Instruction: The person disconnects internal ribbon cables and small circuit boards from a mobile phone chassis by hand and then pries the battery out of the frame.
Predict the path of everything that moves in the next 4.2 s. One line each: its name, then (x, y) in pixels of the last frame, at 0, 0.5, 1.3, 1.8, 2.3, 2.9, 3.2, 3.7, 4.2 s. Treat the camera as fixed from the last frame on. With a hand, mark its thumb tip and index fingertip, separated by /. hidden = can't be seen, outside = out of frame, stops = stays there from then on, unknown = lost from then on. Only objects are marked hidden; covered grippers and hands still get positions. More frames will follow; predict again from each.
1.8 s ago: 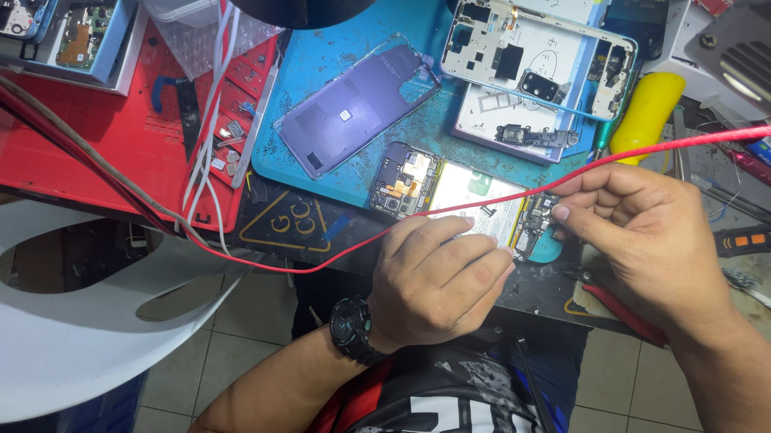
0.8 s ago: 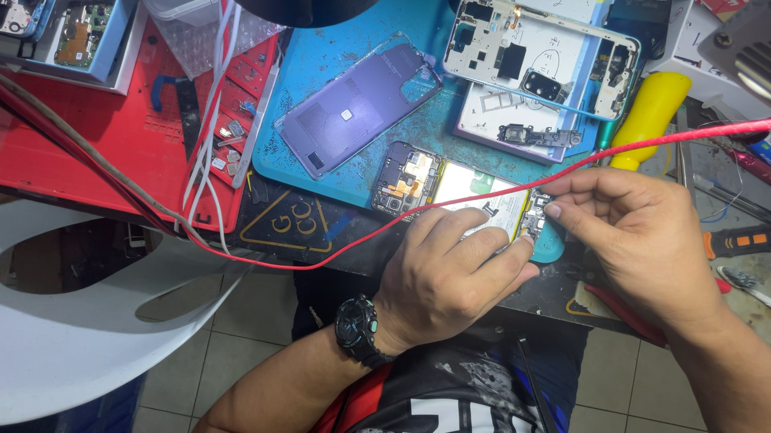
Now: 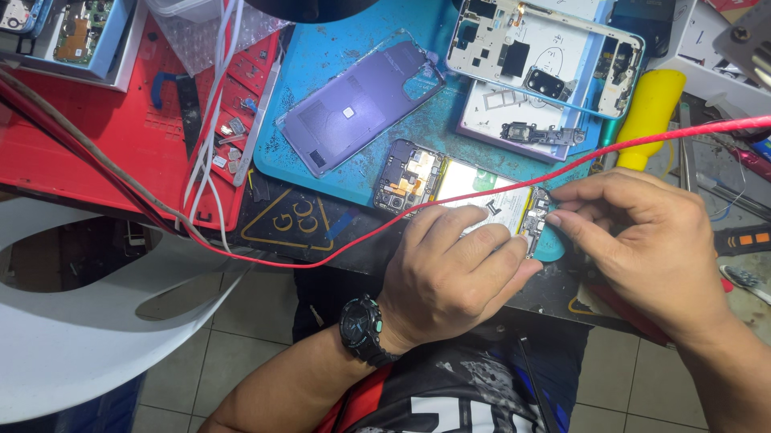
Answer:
yellow squeeze bottle: (649, 115) (649, 115) (649, 115) (709, 110) (676, 97) (677, 122) (679, 144) (668, 137) (668, 137)
left hand: (534, 265)/(521, 244) (531, 269)/(521, 245) (531, 270)/(533, 223) (531, 271)/(533, 222) (533, 274)/(536, 224) (541, 267)/(544, 217) stops
right hand: (560, 218)/(565, 194) (562, 235)/(568, 199) (629, 225)/(616, 193) (718, 135)/(716, 110) (726, 80)/(738, 52) (716, 105)/(748, 62) (621, 199)/(627, 181) (588, 244)/(556, 209) (568, 243)/(547, 207)

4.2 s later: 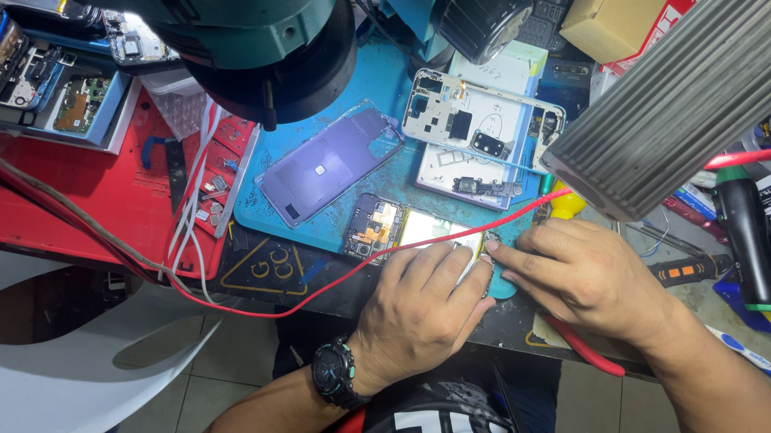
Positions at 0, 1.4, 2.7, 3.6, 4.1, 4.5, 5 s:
left hand: (490, 306)/(487, 263) (479, 297)/(474, 278) (462, 309)/(467, 292) (458, 303)/(465, 290) (470, 305)/(467, 291) (473, 303)/(474, 279) (481, 303)/(476, 291)
right hand: (516, 279)/(493, 248) (536, 294)/(494, 257) (514, 319)/(488, 292) (493, 303)/(487, 284) (494, 304)/(486, 288) (501, 290)/(504, 273) (513, 249)/(512, 232)

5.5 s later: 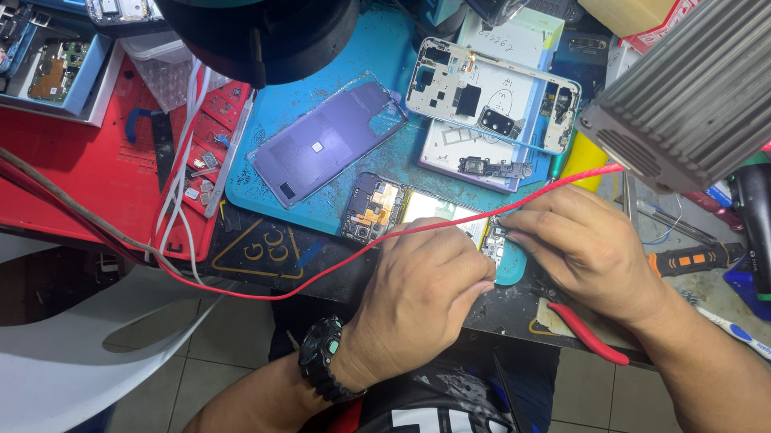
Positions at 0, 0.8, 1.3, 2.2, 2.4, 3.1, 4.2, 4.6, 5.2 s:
small black circuit board: (495, 241) (496, 251) (527, 247) (495, 243) (499, 241) (495, 244) (494, 244) (494, 242) (496, 229)
left hand: (487, 287)/(485, 277) (489, 294)/(493, 269) (479, 290)/(476, 275) (479, 292)/(482, 276) (478, 293)/(482, 278) (476, 290)/(483, 279) (471, 292)/(480, 275) (479, 287)/(487, 259) (480, 284)/(490, 233)
right hand: (514, 241)/(511, 220) (508, 284)/(496, 237) (530, 262)/(536, 230) (502, 263)/(504, 226) (507, 263)/(513, 227) (502, 262)/(506, 225) (525, 261)/(507, 241) (520, 265)/(507, 241) (512, 257)/(505, 236)

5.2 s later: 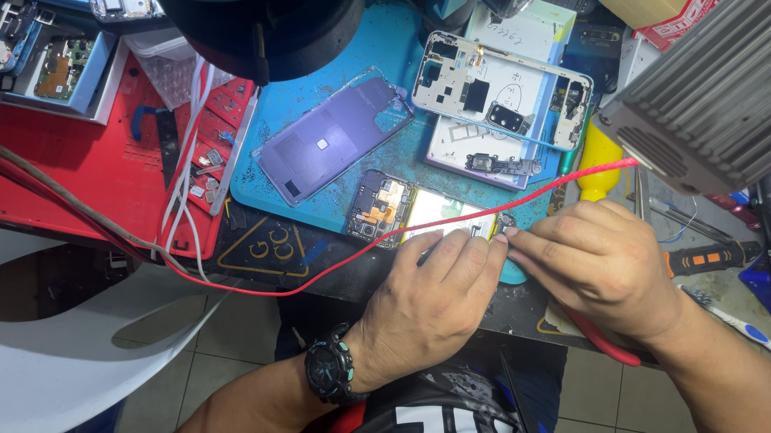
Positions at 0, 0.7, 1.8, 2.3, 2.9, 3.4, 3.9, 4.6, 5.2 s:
small black circuit board: (504, 229) (504, 232) (502, 248) (500, 244) (501, 239) (502, 240) stops
long red cable: (455, 219) (455, 219) (455, 219) (455, 219) (455, 219) (455, 219) (455, 219) (455, 219) (427, 145)
left hand: (486, 285)/(498, 233) (484, 285)/(498, 235) (490, 291)/(480, 265) (490, 293)/(490, 264) (486, 287)/(490, 253) (494, 289)/(497, 256) (496, 290)/(485, 264) (495, 292)/(490, 255) (422, 273)/(453, 178)
right hand: (520, 257)/(513, 236) (526, 261)/(508, 234) (541, 269)/(505, 247) (544, 263)/(527, 242) (545, 280)/(510, 254) (548, 268)/(523, 242) (540, 263)/(512, 236) (537, 261)/(513, 238) (528, 282)/(539, 227)

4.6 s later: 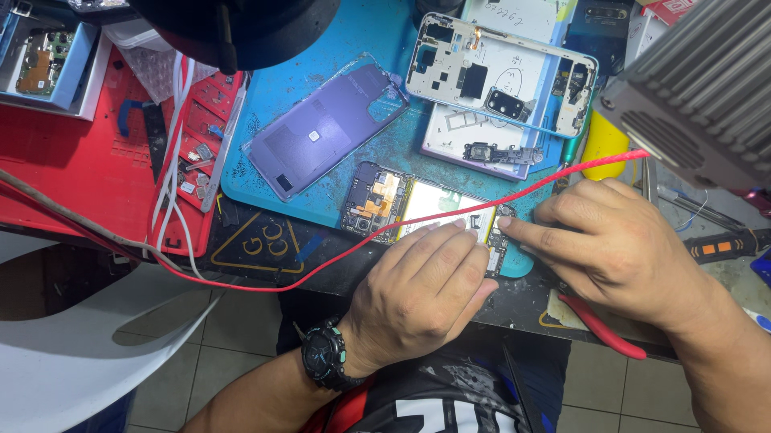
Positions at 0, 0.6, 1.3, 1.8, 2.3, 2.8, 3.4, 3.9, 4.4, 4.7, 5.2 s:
small black circuit board: (499, 241) (500, 238) (494, 237) (498, 233) (503, 232) (555, 227) (539, 203) (527, 234) (522, 256) (526, 258) (524, 271)
long red cable: (451, 213) (417, 136) (458, 203) stops
left hand: (490, 286)/(484, 249) (414, 268)/(442, 169) (474, 288)/(472, 215) (479, 292)/(477, 204) (486, 294)/(475, 215) (464, 234)/(480, 219) (488, 238)/(486, 226) (494, 234)/(512, 210) (511, 253)/(525, 228) (509, 260)/(525, 224) (508, 270)/(518, 259)
right hand: (536, 253)/(510, 230) (526, 276)/(536, 218) (531, 241)/(507, 225) (541, 261)/(504, 234) (536, 254)/(506, 229) (570, 221)/(572, 211) (548, 221)/(555, 189) (553, 236)/(549, 215) (551, 254)/(548, 232) (553, 253)/(542, 232) (553, 253)/(538, 237)

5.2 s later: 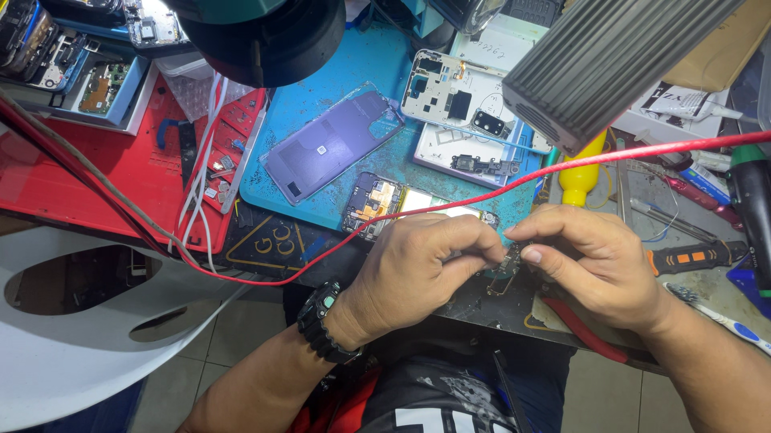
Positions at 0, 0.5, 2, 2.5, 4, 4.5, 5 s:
left hand: (487, 261)/(494, 250) (496, 271)/(498, 257) (491, 258)/(499, 244) (497, 267)/(498, 229) (499, 280)/(493, 268) (495, 284)/(488, 265) (488, 289)/(486, 276)
right hand: (532, 253)/(518, 238) (532, 258)/(513, 248) (535, 254)/(534, 235) (532, 256)/(530, 239) (516, 274)/(527, 261) (519, 276)/(528, 265) (519, 283)/(524, 269)

